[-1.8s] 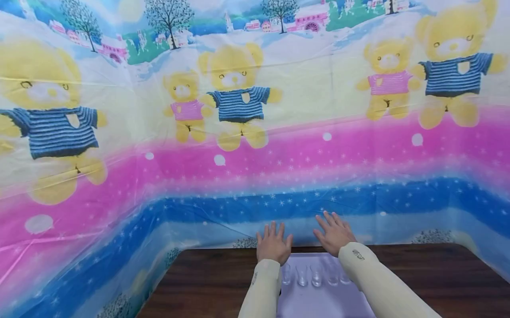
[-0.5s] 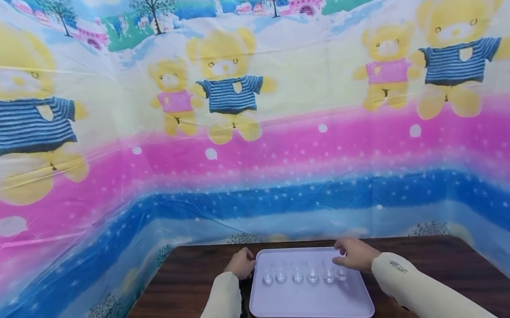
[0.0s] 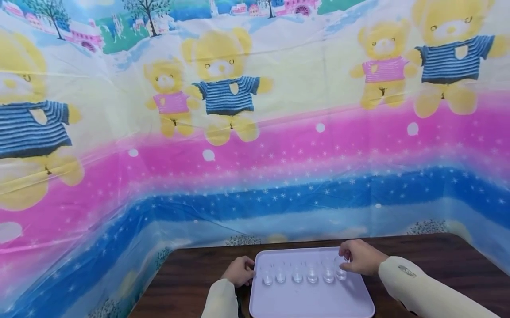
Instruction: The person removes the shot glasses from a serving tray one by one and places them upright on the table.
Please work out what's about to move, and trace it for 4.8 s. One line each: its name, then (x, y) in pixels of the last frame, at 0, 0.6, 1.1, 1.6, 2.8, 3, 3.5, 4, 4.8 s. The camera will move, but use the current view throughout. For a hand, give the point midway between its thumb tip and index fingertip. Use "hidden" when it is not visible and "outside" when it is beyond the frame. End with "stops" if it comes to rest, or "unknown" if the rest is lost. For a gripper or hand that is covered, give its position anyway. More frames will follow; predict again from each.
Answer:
clear shot glass: (341, 270) (341, 268) (355, 246) stops
clear shot glass: (328, 272) (328, 272) (328, 272) (328, 272) (328, 272) (328, 272) (328, 272) (328, 271) (335, 263)
right hand: (330, 258) (331, 255) (345, 237) (350, 239) (338, 234) (333, 235) (321, 252) (318, 260) (324, 253)

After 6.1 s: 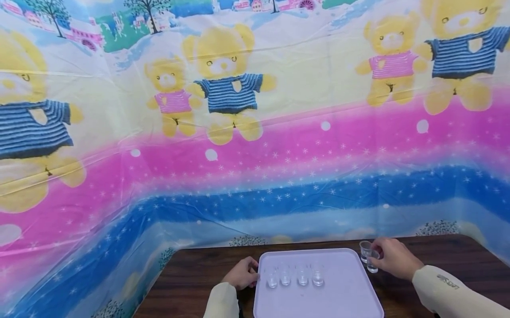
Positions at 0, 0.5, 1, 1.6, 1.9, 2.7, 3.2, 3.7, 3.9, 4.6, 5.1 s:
clear shot glass: (318, 276) (318, 276) (318, 276) (318, 276) (318, 276) (316, 274) (323, 270) (343, 265) (350, 264) (369, 267) (376, 271)
right hand: (359, 251) (358, 249) (345, 246) (325, 255) (318, 258) (306, 263) (313, 259) (332, 252) (338, 252) (355, 254) (364, 260)

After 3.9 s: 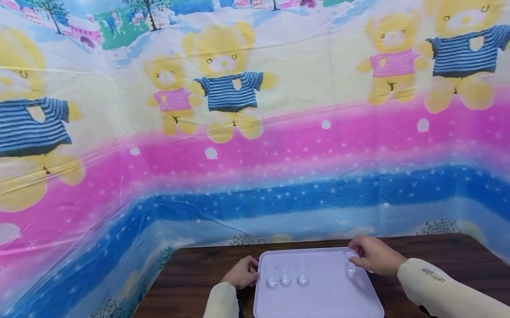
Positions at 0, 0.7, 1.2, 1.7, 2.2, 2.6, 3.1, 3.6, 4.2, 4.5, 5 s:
clear shot glass: (351, 263) (370, 266) (377, 270) (379, 272) (378, 273) (376, 268) stops
right hand: (339, 251) (356, 253) (364, 259) (366, 261) (363, 258) (355, 258) (338, 257) (320, 259) (302, 261) (298, 262) (292, 262)

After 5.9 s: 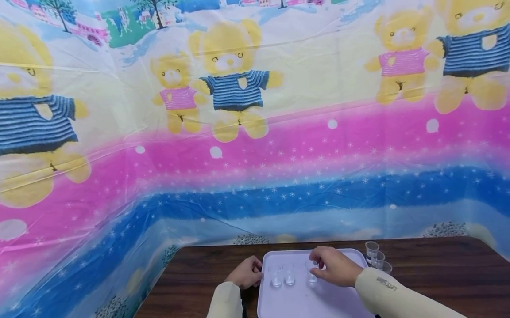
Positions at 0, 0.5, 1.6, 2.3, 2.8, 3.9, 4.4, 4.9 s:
clear shot glass: (312, 273) (323, 271) (360, 269) (380, 278) (391, 284) stops
right hand: (302, 261) (314, 259) (347, 258) (366, 268) (376, 272) (368, 265) (345, 260) (325, 258)

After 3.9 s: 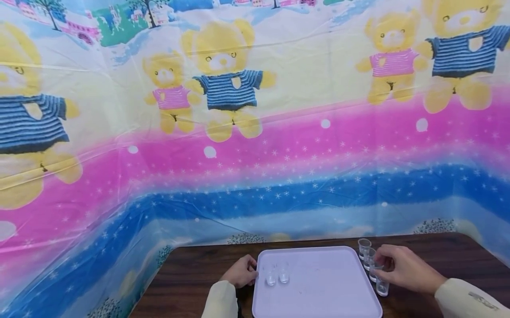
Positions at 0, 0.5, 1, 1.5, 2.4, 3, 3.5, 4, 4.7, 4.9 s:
clear shot glass: (284, 273) (284, 273) (284, 273) (284, 273) (284, 273) (283, 272) (284, 272) (292, 270) (314, 266) (319, 266)
right hand: (361, 262) (338, 258) (319, 256) (302, 259) (280, 260) (274, 261) (274, 263) (282, 259) (302, 256) (308, 255)

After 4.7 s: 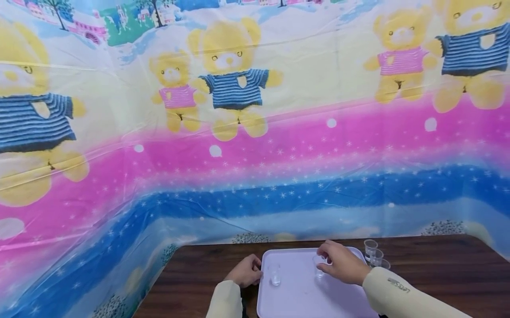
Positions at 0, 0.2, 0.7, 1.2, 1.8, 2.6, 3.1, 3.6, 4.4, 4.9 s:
clear shot glass: (320, 267) (325, 266) (342, 265) (356, 268) (368, 274) (401, 298) (401, 300) (399, 300) stops
right hand: (308, 256) (313, 256) (330, 256) (343, 259) (354, 263) (384, 283) (387, 288) (386, 289) (350, 268) (324, 261)

